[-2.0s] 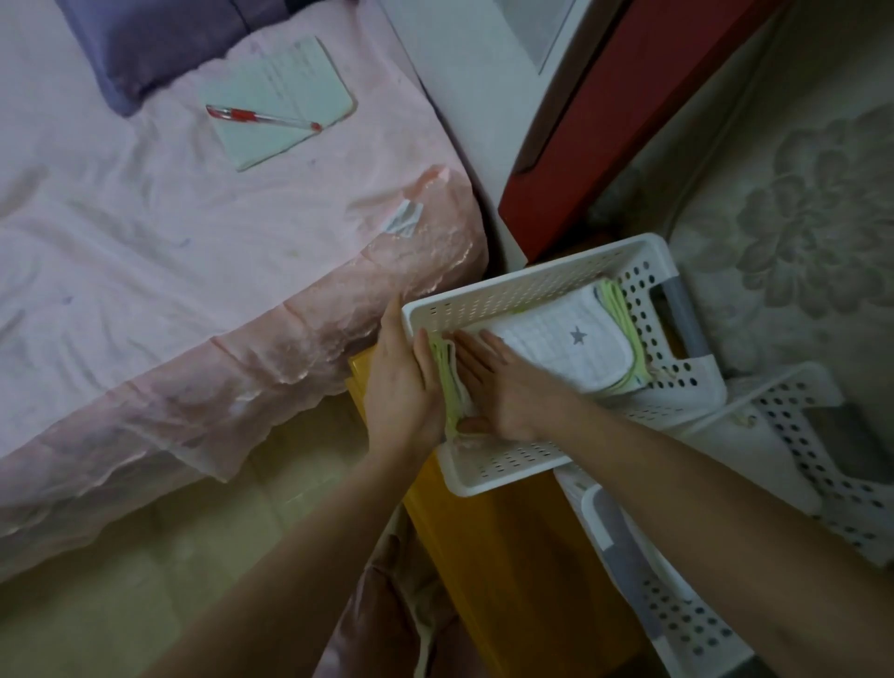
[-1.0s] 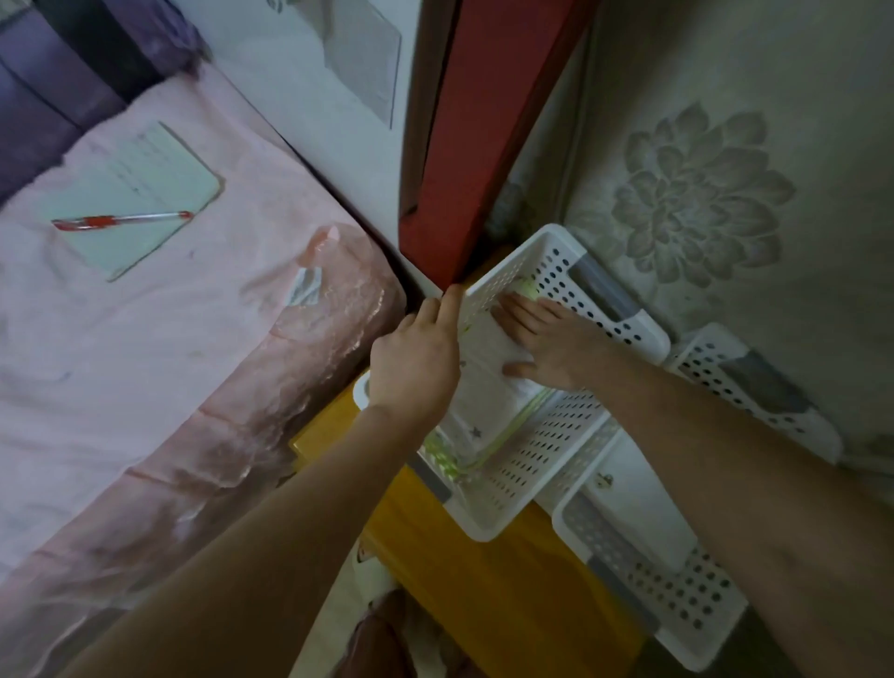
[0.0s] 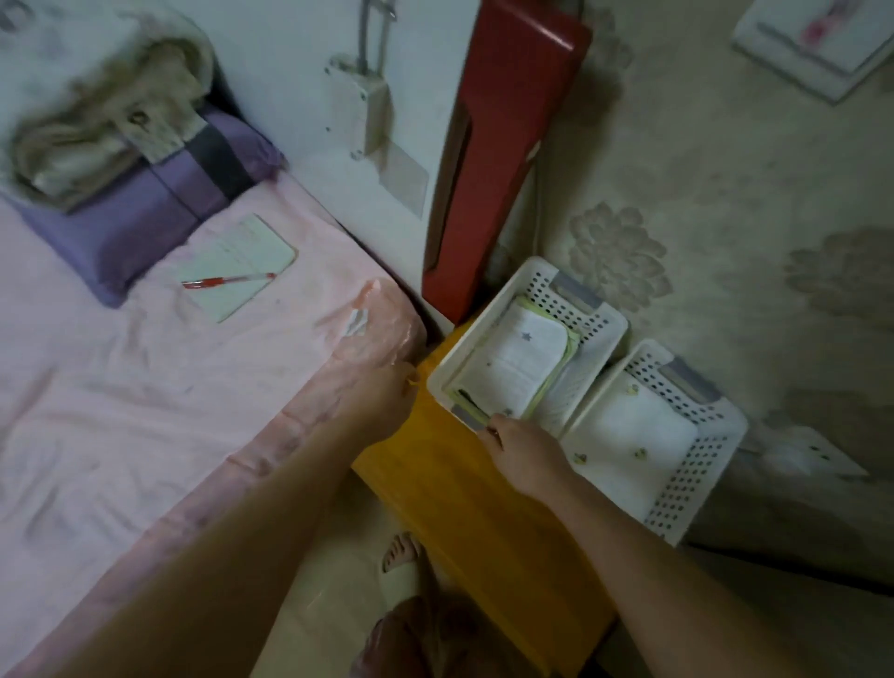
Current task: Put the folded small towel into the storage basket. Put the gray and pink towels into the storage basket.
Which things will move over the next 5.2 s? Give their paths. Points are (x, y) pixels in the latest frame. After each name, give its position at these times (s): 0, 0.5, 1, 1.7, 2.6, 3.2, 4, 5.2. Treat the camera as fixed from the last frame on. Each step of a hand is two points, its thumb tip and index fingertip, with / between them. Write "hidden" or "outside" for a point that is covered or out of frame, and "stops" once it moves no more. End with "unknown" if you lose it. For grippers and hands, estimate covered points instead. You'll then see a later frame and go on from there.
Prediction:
white perforated storage basket: (528, 352) (463, 580) hidden hidden hidden hidden hidden hidden
left hand: (413, 374)/(419, 371) outside unknown
right hand: (481, 425)/(492, 443) outside unknown

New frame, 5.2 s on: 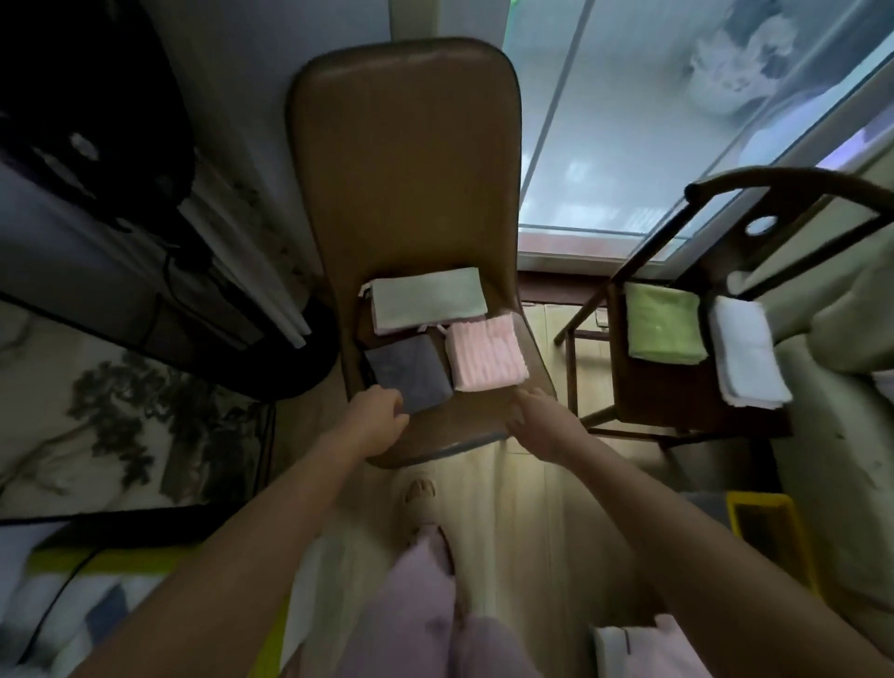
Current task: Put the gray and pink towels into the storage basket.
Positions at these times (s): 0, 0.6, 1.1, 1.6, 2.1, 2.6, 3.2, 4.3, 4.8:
folded gray towel: (409, 373) (409, 373) (417, 386) (426, 376) (502, 322) (725, 608) outside hidden hidden
pink ribbed towel: (486, 352) (486, 352) (484, 368) (502, 359) (612, 368) outside hidden hidden hidden
left hand: (406, 410)/(398, 413) (425, 343)/(400, 317) (439, 369)/(410, 344) (451, 350)/(419, 356) (546, 296)/(498, 299) (827, 646)/(753, 554) unknown
right hand: (506, 419)/(508, 408) (467, 328)/(473, 307) (462, 360)/(474, 334) (476, 339)/(503, 342) (613, 325)/(635, 353) outside unknown

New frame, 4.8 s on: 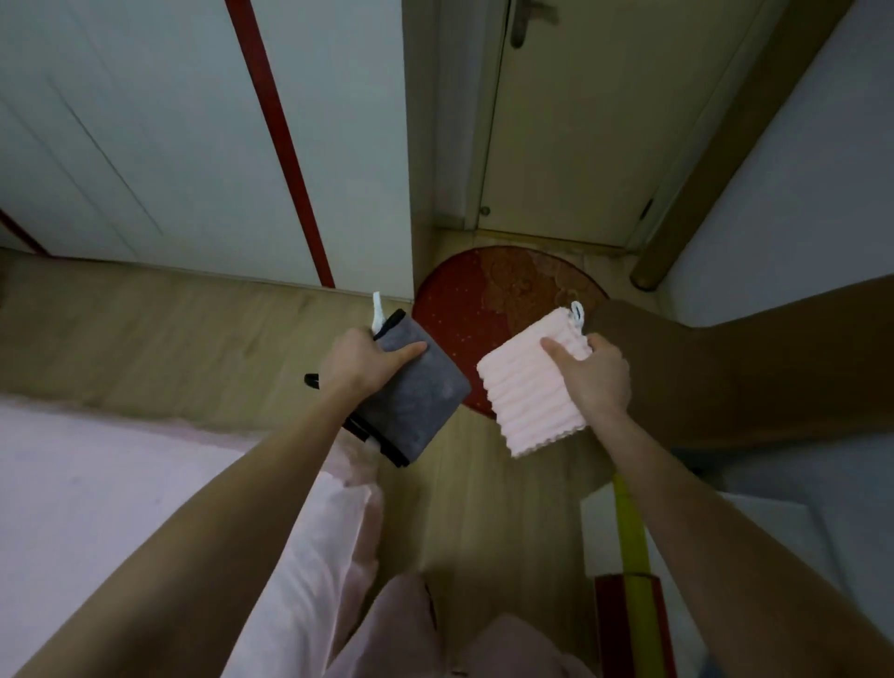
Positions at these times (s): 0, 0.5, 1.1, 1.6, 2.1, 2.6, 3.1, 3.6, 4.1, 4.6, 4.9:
folded gray towel: (407, 389) (324, 212) (64, 182) outside outside outside outside outside outside stops
pink ribbed towel: (536, 383) (404, 183) (126, 128) outside outside outside outside outside outside outside outside
left hand: (425, 338)/(388, 353) (320, 164)/(301, 187) (25, 129)/(20, 177) outside outside outside outside outside outside outside outside
right hand: (544, 336)/(563, 351) (398, 154)/(416, 166) (101, 114)/(126, 120) outside outside outside outside outside outside outside outside

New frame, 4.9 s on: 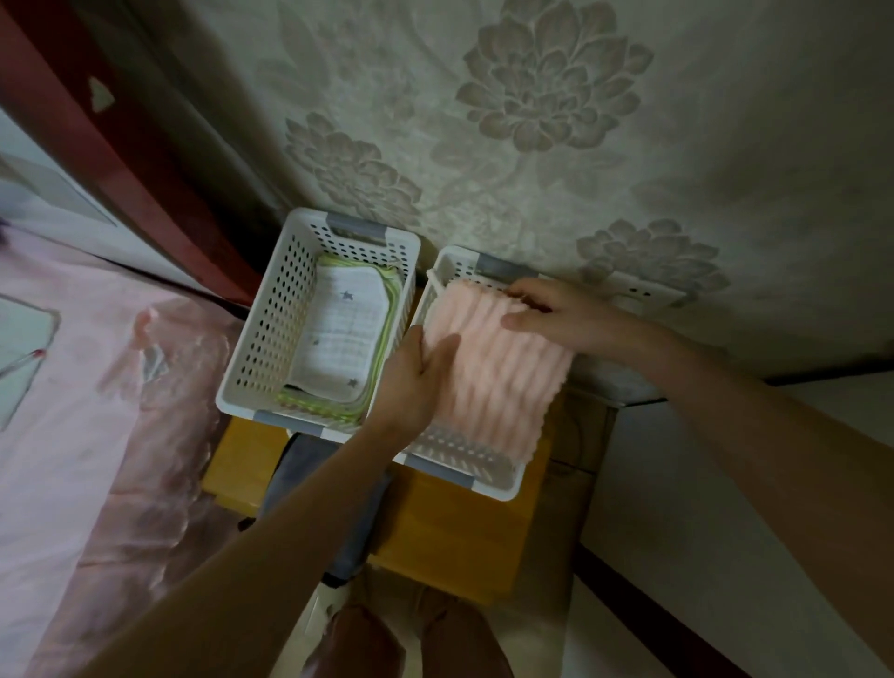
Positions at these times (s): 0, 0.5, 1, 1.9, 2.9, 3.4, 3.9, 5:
folded gray towel: (321, 503) (321, 503) (321, 503) (321, 503) (296, 555) (394, 522) (494, 330) (482, 340)
pink ribbed towel: (494, 369) (487, 358) (484, 351) (445, 398) stops
left hand: (454, 332)/(446, 334) (454, 328)/(437, 309) (465, 336)/(461, 297) (277, 474)/(295, 449) (277, 507)/(278, 506) (355, 449)/(326, 358) (456, 294)/(453, 247) (467, 343)/(463, 299)
right hand: (495, 314)/(490, 297) (496, 310)/(492, 300) (485, 358)/(512, 319) (358, 495)/(369, 489) (337, 534)/(358, 516) (470, 500)/(541, 468) (526, 336)/(541, 299) (484, 359)/(516, 326)

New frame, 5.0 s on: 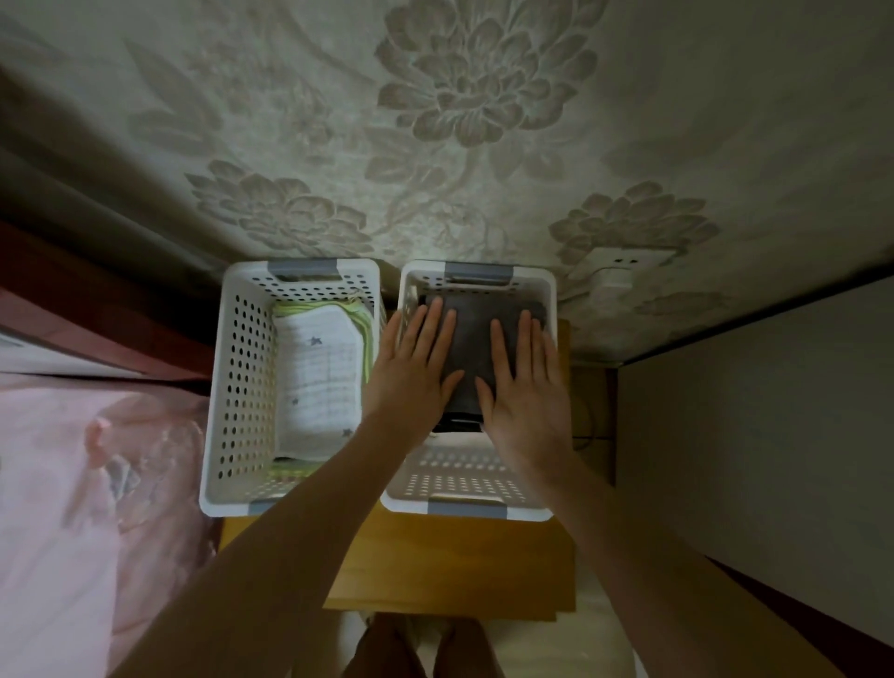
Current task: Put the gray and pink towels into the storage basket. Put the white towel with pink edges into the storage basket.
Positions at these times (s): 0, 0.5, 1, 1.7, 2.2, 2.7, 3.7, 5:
folded gray towel: (475, 356) (473, 356) (469, 431) hidden hidden hidden hidden hidden
left hand: (459, 363)/(441, 315) (463, 369)/(446, 306) (152, 442)/(167, 400) unknown
right hand: (481, 375)/(505, 328) (487, 367)/(514, 331) (335, 405)/(373, 391) unknown

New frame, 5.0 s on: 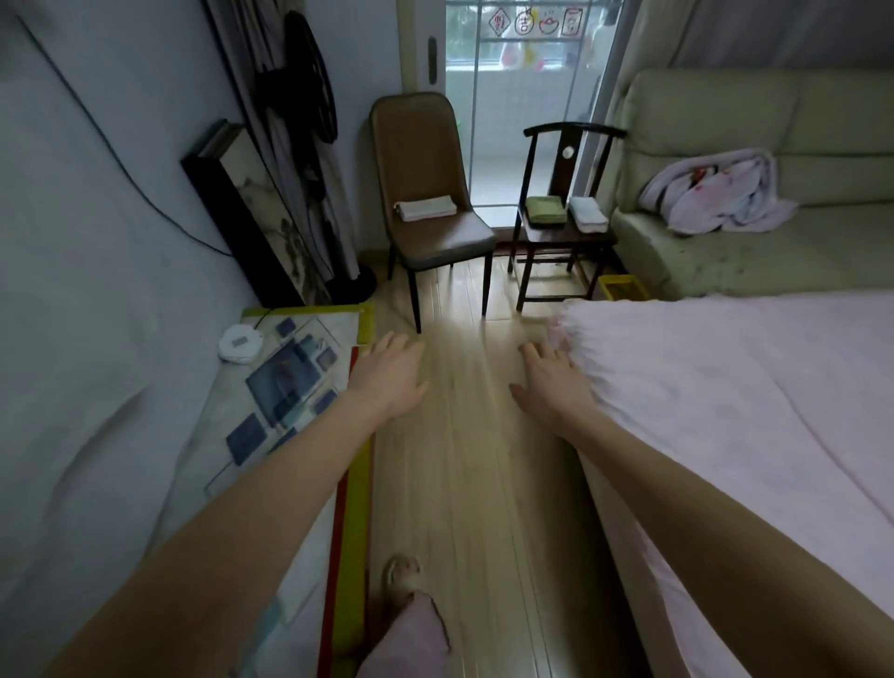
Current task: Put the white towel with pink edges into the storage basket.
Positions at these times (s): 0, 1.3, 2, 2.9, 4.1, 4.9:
white towel with pink edges: (426, 208) (426, 208) (427, 209) (450, 163) (599, 302) outside
left hand: (426, 376)/(419, 342) (424, 170)/(414, 165) (408, 201)/(393, 213) (433, 149)/(422, 155) (634, 255)/(648, 259) outside
right hand: (513, 380)/(522, 348) (451, 170)/(458, 168) (439, 198)/(456, 203) (460, 156)/(467, 159) (607, 307)/(605, 327) outside

